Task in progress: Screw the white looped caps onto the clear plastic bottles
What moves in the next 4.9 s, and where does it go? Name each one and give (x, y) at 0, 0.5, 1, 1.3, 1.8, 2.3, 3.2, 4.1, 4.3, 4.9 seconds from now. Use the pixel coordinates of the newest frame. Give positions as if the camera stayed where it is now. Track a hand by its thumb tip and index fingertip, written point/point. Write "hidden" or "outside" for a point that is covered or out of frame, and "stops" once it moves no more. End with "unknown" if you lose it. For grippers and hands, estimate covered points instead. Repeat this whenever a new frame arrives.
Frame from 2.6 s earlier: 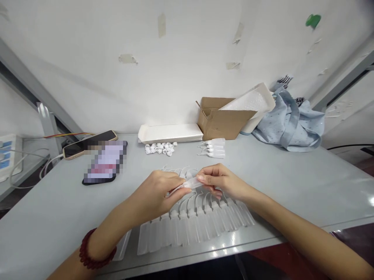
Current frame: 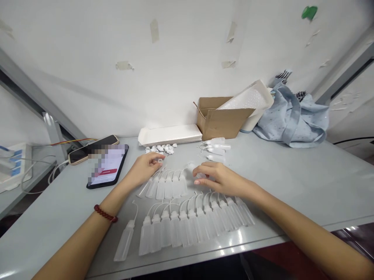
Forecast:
clear plastic bottle: (197, 174) (203, 159) (198, 164) (198, 163) (191, 181) (194, 184) (196, 185) (197, 184) stops
white looped cap: (160, 161) (159, 164) (161, 156) (172, 172) (179, 176) (184, 180) stops
left hand: (164, 163)/(166, 160) (162, 165)/(163, 161) (165, 156)/(162, 154) (175, 173)/(173, 169) (182, 177)/(184, 175) (187, 180)/(184, 181) (188, 181)/(186, 184) (189, 179)/(188, 180) (188, 180)/(183, 192) (190, 181)/(189, 184)
right hand: (195, 182)/(193, 180) (201, 165)/(207, 165) (200, 166)/(206, 165) (198, 166)/(203, 163) (194, 184)/(199, 181) (193, 183)/(200, 181) (194, 181)/(200, 180) (195, 178)/(200, 178) (196, 179)/(201, 179) (196, 174)/(198, 177)

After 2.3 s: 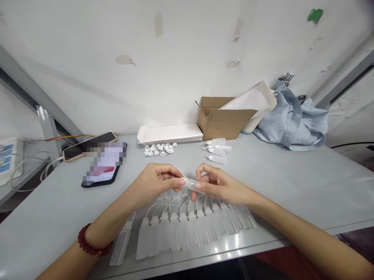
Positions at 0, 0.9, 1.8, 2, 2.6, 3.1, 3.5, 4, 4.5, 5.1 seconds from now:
clear plastic bottle: (195, 185) (197, 186) (197, 185) (197, 186) (198, 183) (192, 179) (194, 178) stops
left hand: (187, 181)/(185, 182) (189, 182)/(187, 185) (190, 180)/(189, 180) (189, 181)/(184, 193) (191, 182)/(190, 185) (187, 176)/(186, 181) (185, 178)/(188, 178) (186, 174)/(184, 189) (189, 183)/(186, 194) (188, 179)/(183, 196)
right hand: (195, 184)/(201, 182) (196, 182)/(201, 181) (197, 179)/(201, 179) (197, 181)/(202, 180) (198, 175)/(199, 178) (194, 180)/(194, 187) (197, 173)/(194, 185) (197, 178)/(196, 172) (199, 170)/(205, 182) (199, 172)/(197, 176)

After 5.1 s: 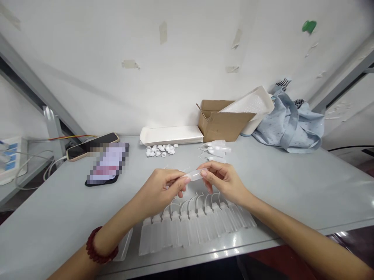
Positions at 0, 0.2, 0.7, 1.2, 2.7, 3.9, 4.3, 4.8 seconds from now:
clear plastic bottle: (195, 175) (197, 176) (197, 178) (198, 165) (218, 154) stops
clear plastic bottle: hidden hidden hidden (184, 186) (184, 186) (197, 181) (201, 176) (202, 164)
white looped cap: (187, 177) (189, 179) (190, 182) (189, 167) (208, 155) hidden hidden hidden
white looped cap: hidden hidden hidden hidden (160, 155) (156, 160) (157, 158) (170, 161)
left hand: (189, 178)/(184, 195) (191, 181)/(188, 194) (189, 183)/(191, 188) (180, 169)/(184, 170) (158, 158)/(165, 158) (159, 160)/(160, 159) (161, 159)/(158, 161) (178, 165)/(172, 162)
right hand: (201, 171)/(198, 176) (203, 170)/(201, 177) (200, 170)/(206, 181) (205, 160)/(205, 167) (207, 162)/(205, 162) (197, 187)/(196, 188) (200, 179)/(197, 175) (199, 165)/(197, 164)

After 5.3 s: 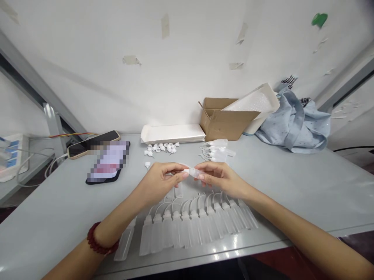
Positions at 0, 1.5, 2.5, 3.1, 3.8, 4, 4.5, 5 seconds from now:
clear plastic bottle: (197, 173) (198, 180) (201, 180) (200, 176) (200, 173) (199, 173) (199, 174) (212, 153)
white looped cap: (187, 171) (190, 180) (191, 180) (191, 176) (189, 176) (189, 176) (190, 177) (202, 151)
left hand: (188, 173)/(192, 174) (192, 182)/(191, 184) (193, 181)/(187, 197) (192, 180)/(195, 182) (189, 178)/(186, 193) (189, 177)/(189, 189) (190, 180)/(192, 184) (174, 162)/(176, 162)
right hand: (198, 177)/(192, 175) (199, 178)/(199, 174) (201, 173)/(204, 177) (202, 170)/(202, 170) (203, 174)/(200, 172) (203, 172)/(201, 174) (204, 169)/(207, 177) (217, 150)/(217, 155)

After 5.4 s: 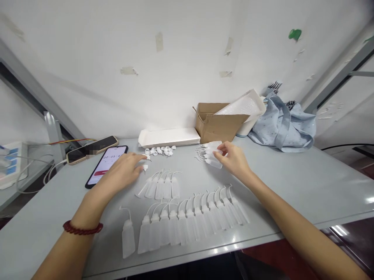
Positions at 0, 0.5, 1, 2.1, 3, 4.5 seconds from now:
clear plastic bottle: (175, 188) (175, 188) (176, 186) (189, 174) (192, 175) (193, 179)
white looped cap: (145, 167) (147, 168) (149, 168) (150, 167) (178, 172) (180, 176)
left hand: (143, 165)/(146, 159) (143, 169)/(151, 168) (146, 170)/(151, 171) (151, 168)/(151, 174) (179, 175)/(184, 173) (184, 180)/(186, 184)
right hand: (216, 152)/(217, 152) (199, 172)/(192, 169) (190, 210)/(172, 198) (191, 183)/(189, 185) (193, 179)/(196, 177) (192, 183)/(197, 179)

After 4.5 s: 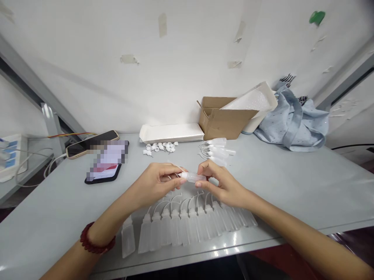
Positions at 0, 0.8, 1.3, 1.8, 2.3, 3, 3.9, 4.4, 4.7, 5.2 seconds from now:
clear plastic bottle: (196, 177) (196, 178) (197, 174) (199, 174) (198, 172) (200, 176) (202, 167) (212, 163) (212, 165) (217, 164)
white looped cap: (184, 176) (186, 176) (186, 174) (187, 175) (187, 172) (188, 177) (191, 166) (203, 162) (204, 162) hidden
left hand: (187, 178)/(189, 182) (188, 178)/(193, 180) (188, 173)/(182, 187) (190, 176)/(187, 186) (190, 173)/(185, 186) (188, 179)/(182, 194) (178, 167)/(180, 171) (150, 158)/(157, 153) (152, 158)/(158, 155) (152, 159)/(156, 160)
right hand: (196, 182)/(200, 178) (198, 176)/(202, 176) (197, 180)/(194, 171) (198, 174)/(194, 176) (198, 174)/(193, 171) (199, 175)/(196, 179) (201, 162)/(208, 176) (210, 164)/(211, 163) (211, 166)/(210, 163) (198, 178)/(195, 177)

